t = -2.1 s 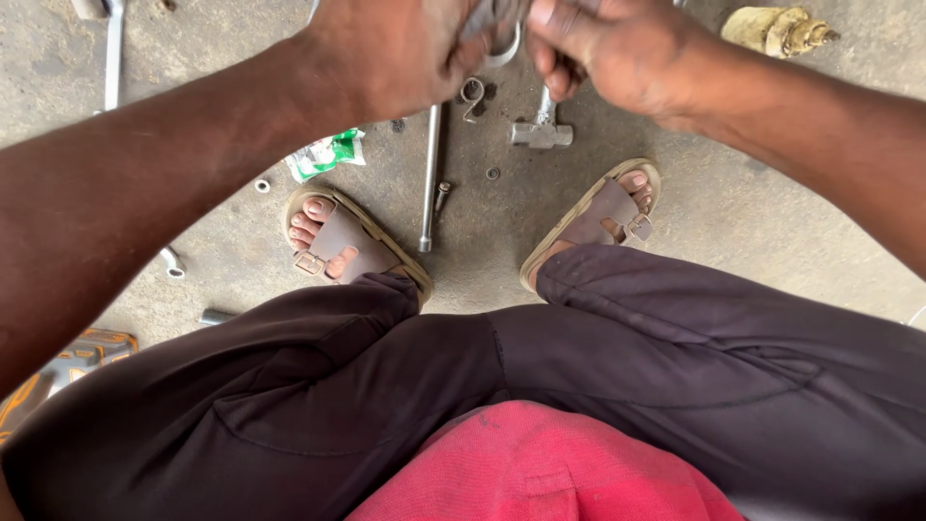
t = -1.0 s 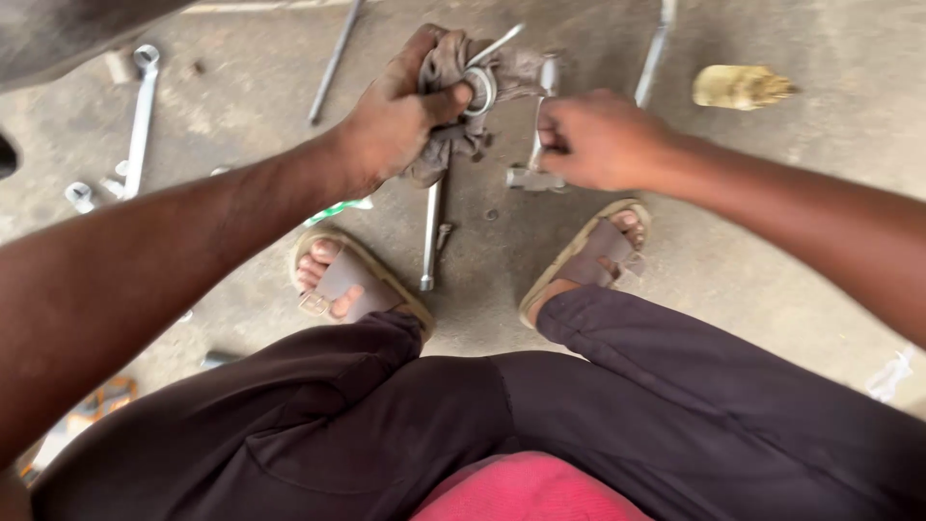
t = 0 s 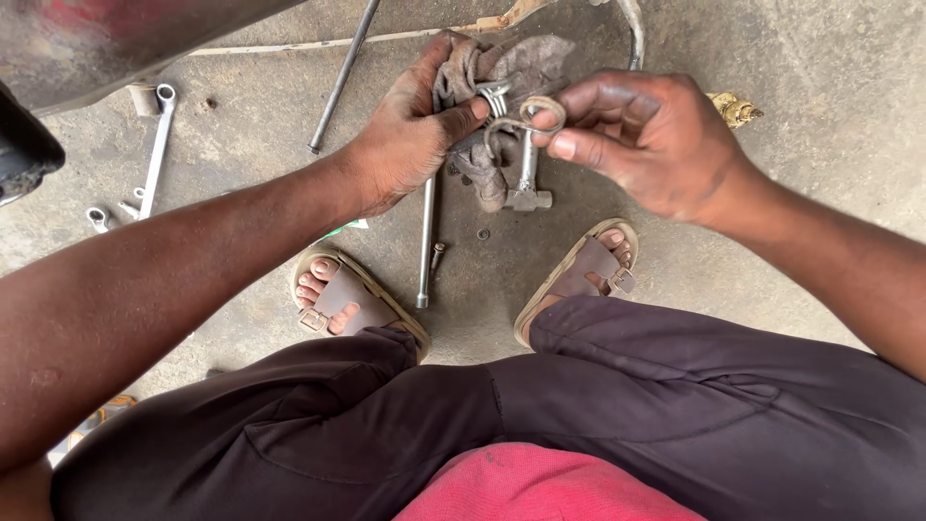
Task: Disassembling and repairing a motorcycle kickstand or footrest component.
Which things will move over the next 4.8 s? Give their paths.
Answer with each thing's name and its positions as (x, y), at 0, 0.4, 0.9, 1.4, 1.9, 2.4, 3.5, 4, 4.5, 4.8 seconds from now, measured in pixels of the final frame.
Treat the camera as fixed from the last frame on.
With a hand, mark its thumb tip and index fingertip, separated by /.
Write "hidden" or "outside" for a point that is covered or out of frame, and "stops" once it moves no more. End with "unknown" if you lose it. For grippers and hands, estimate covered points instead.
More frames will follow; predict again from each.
shiny silver torsion spring: (493, 101) (488, 83) (506, 106) (520, 123) (524, 132) (509, 119) (526, 146) (534, 154) stops
rusty torsion spring: (540, 116) (545, 114) (552, 108) (546, 123) (550, 116) (550, 116) (543, 140) (549, 147) stops
dirty grey rag: (489, 94) (481, 74) (501, 79) (511, 94) (519, 93) (499, 74) (507, 109) (496, 118) stops
left hand: (489, 107)/(478, 41) (480, 90)/(473, 28) (500, 113)/(498, 58) (518, 141)/(509, 81) (511, 149)/(508, 75) (525, 142)/(504, 68) (542, 180)/(522, 101) (536, 190)/(512, 113) (538, 191)/(516, 119) (540, 191)/(517, 119)
right hand: (557, 148)/(544, 127) (556, 160)/(560, 135) (564, 137)/(560, 120) (554, 150)/(545, 120) (552, 156)/(542, 139) (559, 156)/(562, 135) (558, 156)/(539, 156) (560, 165)/(541, 173) stops

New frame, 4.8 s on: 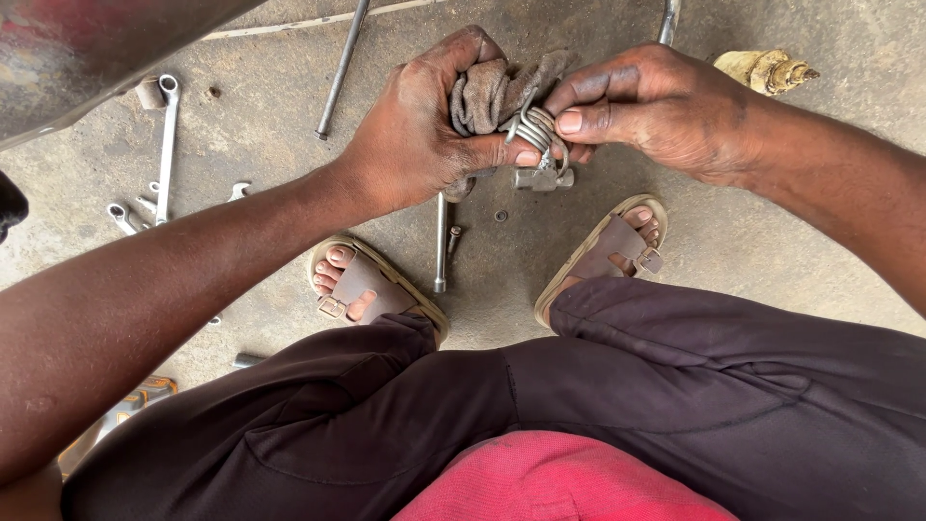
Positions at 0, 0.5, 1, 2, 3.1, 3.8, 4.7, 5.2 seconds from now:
dirty grey rag: (489, 95) (490, 99) (488, 102) (490, 106) (490, 111) (491, 114) (490, 114) (460, 145)
left hand: (536, 168)/(509, 90) (536, 169)/(507, 96) (534, 172)/(505, 98) (537, 175)/(505, 104) (536, 179)/(506, 109) (535, 181)/(509, 113) (533, 183)/(507, 112) (466, 194)/(460, 142)
right hand: (561, 132)/(541, 141) (561, 134)/(541, 142) (557, 135)/(537, 142) (557, 141)/(540, 144) (552, 145)/(537, 148) (561, 156)/(539, 157) (548, 171)/(541, 161) (548, 163)/(545, 159)

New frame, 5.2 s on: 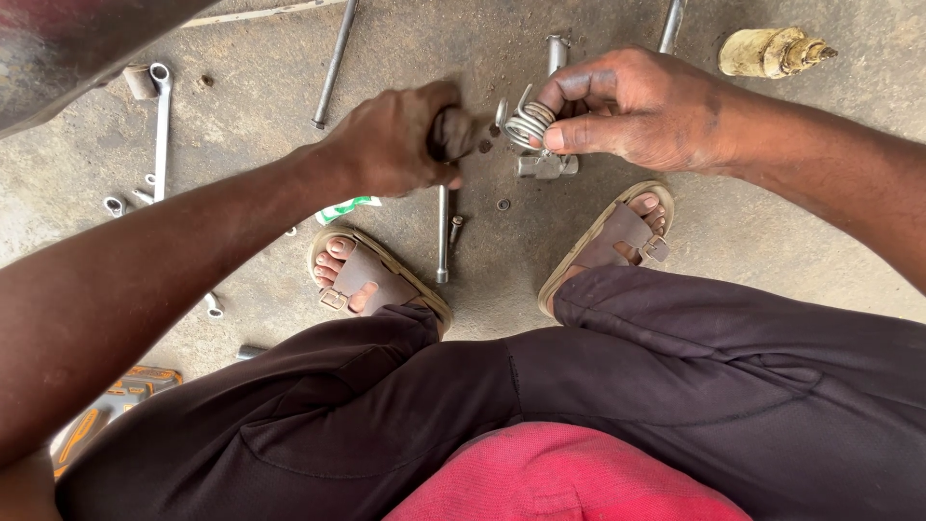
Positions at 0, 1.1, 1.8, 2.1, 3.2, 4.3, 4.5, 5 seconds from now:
shiny silver torsion spring: (522, 130) (531, 131) (542, 121) (514, 127) (494, 122) (553, 87) (551, 96) (521, 123)
rusty torsion spring: (538, 114) (546, 114) (569, 115) (541, 103) (540, 66) stops
dirty grey rag: (456, 133) (456, 146) (503, 181) (496, 185) (489, 200) (545, 138) (544, 157) (509, 180)
small steel hammer: (548, 165) (548, 165) (548, 165) (548, 165) (548, 165) (548, 165) (555, 174) (529, 215)
left hand: (463, 184)/(456, 130) (480, 172)/(441, 163) (531, 143)/(528, 99) (503, 123)/(496, 114) (513, 140)/(525, 92) (554, 98)/(537, 109) (557, 105)/(546, 112) (515, 131)/(507, 136)
right hand: (545, 150)/(542, 146) (556, 136)/(544, 149) (572, 105)/(529, 121) (553, 108)/(536, 119) (548, 104)/(547, 135) (608, 150)/(588, 139) (615, 144)/(584, 143) (600, 196)/(565, 185)

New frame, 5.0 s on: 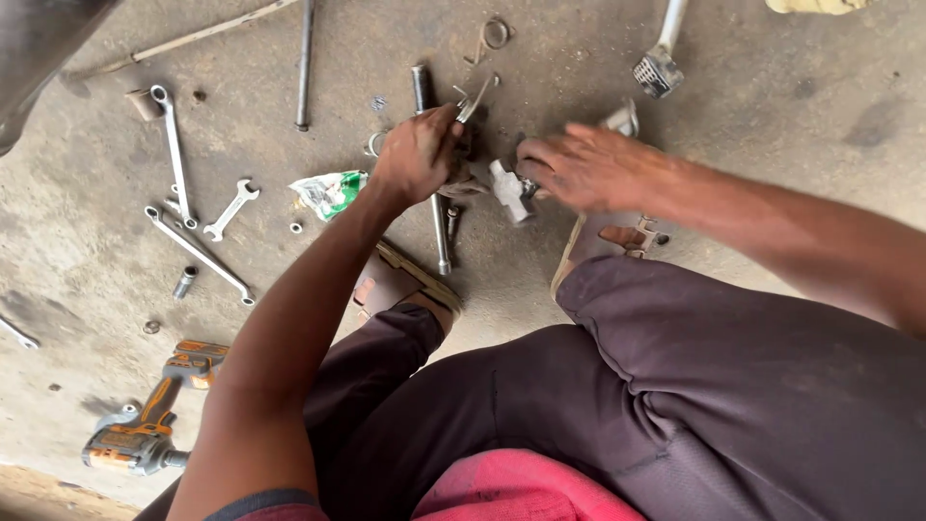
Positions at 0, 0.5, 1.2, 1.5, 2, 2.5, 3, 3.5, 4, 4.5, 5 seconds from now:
shiny silver torsion spring: (466, 110) (461, 90) (463, 77) (470, 89) (465, 87) (467, 86) (476, 80) (468, 106) (468, 86) (474, 84) (464, 80)
dirty grey rag: (463, 177) (470, 163) (465, 154) (477, 157) (469, 160) (470, 155) (472, 150) (461, 172) (460, 157) stops
small steel hammer: (511, 191) (497, 110) (523, 46) (538, 41) (553, 31) (581, 27) (534, 52) (541, 36) outside (591, 24) outside
left hand: (457, 123)/(455, 126) (459, 102)/(459, 107) (461, 88)/(463, 100) (463, 92)/(456, 91) (468, 95)/(467, 113) (474, 95)/(478, 110) (476, 87)/(470, 104) (476, 102)/(468, 114) (477, 99)/(468, 111) (478, 87)/(468, 99) (464, 87)/(459, 110)
right hand: (573, 172)/(533, 165) (499, 139)/(519, 103) (515, 83)/(538, 51) (525, 83)/(553, 71) (530, 50)/(542, 21) (552, 54)/(566, 24) (545, 78)/(577, 50) (530, 70)/(552, 48) (557, 50)/(576, 25) (555, 65)/(575, 38) (605, 13)/outside

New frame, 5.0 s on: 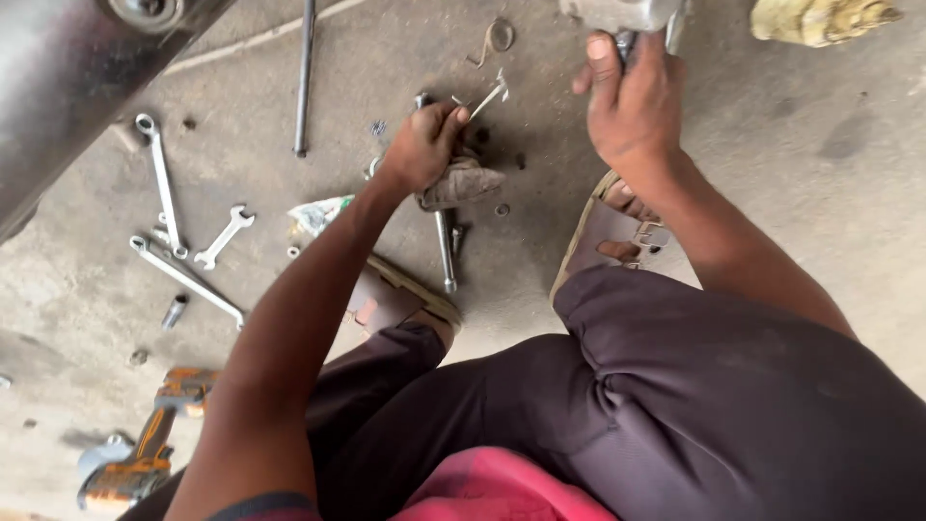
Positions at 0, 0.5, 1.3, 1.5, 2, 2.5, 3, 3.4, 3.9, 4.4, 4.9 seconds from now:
shiny silver torsion spring: (466, 111) (472, 108) (511, 95) (512, 94) (511, 104) (502, 126) (501, 120) (508, 123) (516, 130) (516, 110) (517, 109)
dirty grey rag: (464, 182) (469, 184) (508, 156) (512, 156) (515, 160) (505, 175) (509, 173) (508, 179) (509, 182) (514, 173) (512, 174)
small steel hammer: (622, 12) (563, 83) (532, 117) stops
left hand: (466, 118)/(462, 139) (463, 125)/(469, 136) (496, 106)/(482, 79) (503, 113)/(500, 87) (508, 110)/(509, 99) (495, 131)/(495, 125) (499, 134)/(499, 114) (497, 134)/(505, 116) (484, 151)/(509, 130) (511, 126)/(517, 125) (509, 129)/(516, 123)
right hand: (591, 48)/(601, 32) (557, 117)/(588, 92) (527, 127)/(541, 120) (531, 118)/(543, 118) (562, 81)/(547, 114) (543, 103)/(529, 121) (549, 93)/(535, 119) (554, 90)/(543, 121) (557, 86)/(551, 119) (548, 88)/(549, 125) (555, 80)/(553, 116)

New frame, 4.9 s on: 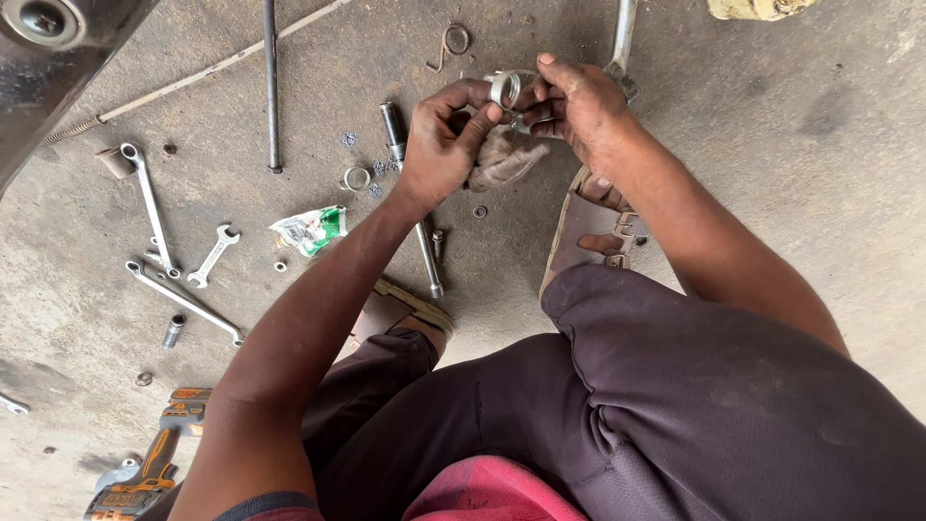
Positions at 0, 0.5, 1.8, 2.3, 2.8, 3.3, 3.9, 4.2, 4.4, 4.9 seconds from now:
shiny silver torsion spring: (505, 90) (524, 107) (515, 112) (453, 85) (449, 81) (456, 86) (464, 81) (465, 77) (464, 78) (456, 85)
dirty grey rag: (502, 159) (513, 170) (513, 174) (471, 144) (445, 148) (446, 159) (470, 153) (473, 148) (468, 153) (471, 157)
small steel hammer: (502, 101) (502, 101) (502, 101) (488, 102) (465, 108) (424, 83) (519, 21) (505, 82) (645, 45) outside
left hand: (498, 112)/(505, 105) (511, 131)/(514, 118) (495, 128)/(504, 126) (439, 90)/(443, 92) (442, 92)/(438, 92) (448, 83)/(444, 108) (455, 84)/(454, 84) (458, 80)/(455, 79) (458, 80)/(452, 87) (461, 91)/(458, 95)
right hand: (545, 57)/(544, 96) (559, 49)/(543, 79) (547, 59)/(536, 92) (527, 105)/(540, 86) (529, 127)/(538, 97) (511, 96)/(516, 77) (551, 54)/(545, 67) (543, 88)/(550, 79) (605, 69)/(609, 49) (588, 40)/(582, 45)

